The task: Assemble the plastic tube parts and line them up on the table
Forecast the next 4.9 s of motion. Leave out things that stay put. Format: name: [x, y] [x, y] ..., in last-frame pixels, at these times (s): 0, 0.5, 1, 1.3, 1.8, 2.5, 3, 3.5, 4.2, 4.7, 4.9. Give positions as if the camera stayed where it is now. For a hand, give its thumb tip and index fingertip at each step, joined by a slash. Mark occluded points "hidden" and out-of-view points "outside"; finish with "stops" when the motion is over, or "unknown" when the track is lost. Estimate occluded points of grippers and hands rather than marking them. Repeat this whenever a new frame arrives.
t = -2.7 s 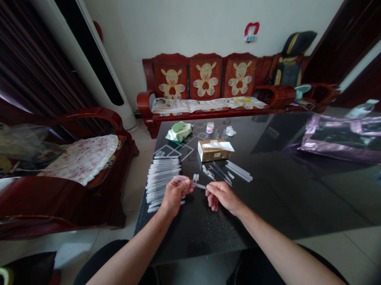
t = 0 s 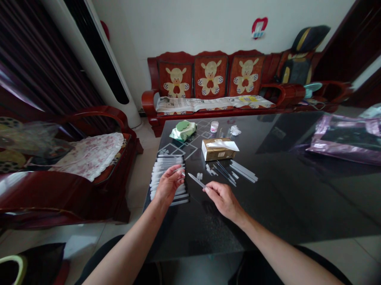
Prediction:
translucent plastic pen tube: [201, 184] [199, 185] [198, 187] [198, 188] [197, 187] [197, 187] [197, 188] [196, 188] [192, 184] [164, 205] [165, 205]
left hand: [182, 171]/[180, 166] [186, 174]/[185, 169] [187, 173]/[190, 174] [188, 174]/[189, 171] [189, 174]/[189, 173] [188, 174]/[191, 175] [189, 176]/[192, 179] [189, 175]/[193, 179] [163, 161]/[165, 157] [155, 160]/[156, 157] [154, 160]/[156, 157]
right hand: [207, 188]/[204, 194] [206, 190]/[204, 196] [204, 194]/[203, 195] [204, 194]/[203, 195] [204, 195]/[204, 196] [203, 194]/[204, 196] [202, 194]/[203, 202] [201, 191]/[200, 202] [204, 189]/[201, 192] [186, 197]/[184, 200] [183, 193]/[182, 194]

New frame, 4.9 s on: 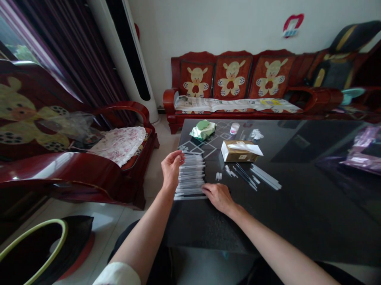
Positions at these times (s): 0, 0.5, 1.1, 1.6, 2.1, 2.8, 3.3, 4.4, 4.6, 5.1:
translucent plastic pen tube: hidden hidden hidden [193, 186] [221, 178] [225, 189] [224, 188] [229, 194] [227, 192] [223, 189]
left hand: [181, 155]/[182, 152] [183, 156]/[183, 153] [189, 159]/[190, 157] [189, 159]/[190, 157] [209, 170]/[210, 168] [229, 186]/[229, 188] [228, 186]/[228, 187] [232, 193]/[235, 193] [230, 190]/[234, 192] [227, 187]/[229, 189]
right hand: [204, 190]/[202, 190] [210, 191]/[207, 189] [206, 188]/[206, 193] [207, 189]/[209, 189] [232, 190]/[232, 193] [264, 178]/[261, 180] [230, 188]/[232, 191] [246, 183]/[242, 180] [246, 183]/[242, 182] [242, 180]/[239, 180]

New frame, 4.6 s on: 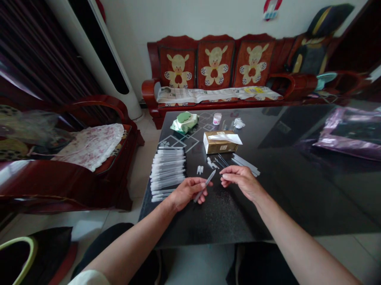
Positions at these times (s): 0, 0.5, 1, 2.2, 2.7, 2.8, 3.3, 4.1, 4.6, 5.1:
translucent plastic pen tube: [205, 186] [202, 183] [203, 184] [204, 186] [205, 186] [205, 186] [198, 180] [198, 180] [200, 183] [207, 182]
small clear pen cap: [236, 169] [236, 169] [236, 169] [236, 169] hidden hidden hidden hidden [236, 170] [220, 172]
left hand: [207, 184]/[213, 185] [204, 181]/[208, 182] [206, 181]/[209, 183] [209, 186]/[209, 186] [209, 185]/[209, 185] [209, 186]/[209, 186] [202, 177]/[204, 178] [201, 177]/[203, 179] [204, 181]/[205, 181] [206, 184]/[208, 184]
right hand: [223, 175]/[221, 173] [222, 171]/[220, 171] [252, 169]/[250, 170] [250, 168]/[248, 170] [237, 169]/[235, 171] [236, 169]/[234, 171] [225, 173]/[223, 175] [237, 167]/[236, 170] [236, 168]/[236, 170] [223, 172]/[221, 171]

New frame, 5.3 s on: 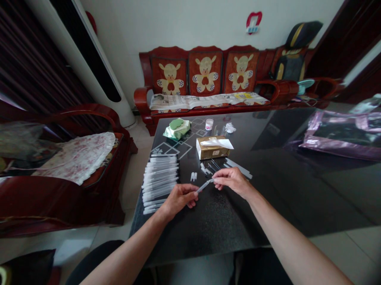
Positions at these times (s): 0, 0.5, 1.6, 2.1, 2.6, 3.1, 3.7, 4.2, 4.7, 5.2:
translucent plastic pen tube: [201, 189] [203, 189] [192, 186] [193, 187] [193, 188] [190, 182] [192, 194] [170, 193] hidden hidden
left hand: [200, 193]/[202, 192] [201, 194]/[202, 195] [184, 176]/[186, 178] [185, 176]/[188, 181] [186, 178]/[188, 184] [174, 170]/[177, 175] [190, 194]/[194, 194] [168, 193]/[171, 192] [164, 193]/[169, 195] [188, 191]/[190, 192]
right hand: [214, 180]/[212, 179] [212, 181]/[208, 177] [198, 192]/[198, 198] [199, 192]/[198, 196] [200, 191]/[198, 200] [203, 185]/[201, 186] [199, 193]/[197, 195] [208, 183]/[205, 183] [243, 165]/[241, 165] [245, 178]/[244, 178]

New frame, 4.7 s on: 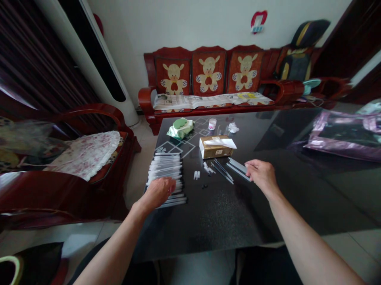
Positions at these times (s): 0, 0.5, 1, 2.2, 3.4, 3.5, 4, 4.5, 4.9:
translucent plastic pen tube: [238, 172] [238, 171] [212, 180] [197, 189] [183, 173] [183, 173] [193, 181] [200, 184] [194, 177]
thin black pen refill: hidden hidden hidden [223, 175] [210, 187] [210, 187] [206, 187] [204, 186] hidden
left hand: [168, 190]/[172, 192] [192, 188]/[194, 189] [196, 185]/[196, 183] [194, 181]/[193, 184] [174, 167]/[175, 168] [174, 167]/[175, 168] [184, 173]/[187, 174] [192, 179]/[194, 179] [185, 175]/[187, 174]
right hand: [246, 165]/[244, 165] [247, 177]/[247, 178] [220, 187]/[221, 188] [234, 175]/[232, 178] [223, 195]/[224, 195] [223, 195]/[224, 195] [217, 192]/[217, 192] [215, 191]/[214, 188] [218, 178]/[217, 182]

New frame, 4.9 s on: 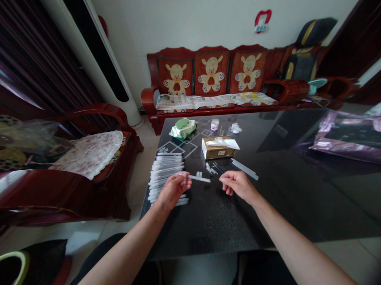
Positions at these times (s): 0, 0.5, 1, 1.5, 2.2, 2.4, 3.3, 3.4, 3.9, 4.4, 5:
small black end plug: [207, 188] [209, 188] [211, 180] [211, 182] [211, 180] [212, 180] hidden hidden hidden hidden hidden
right hand: [220, 180]/[219, 183] [208, 188]/[208, 189] [213, 181]/[212, 180] [212, 183]/[211, 181] [212, 182]/[212, 180] [212, 181]/[211, 180] [213, 177]/[210, 183] [212, 179]/[210, 182] [212, 179]/[210, 180] stops

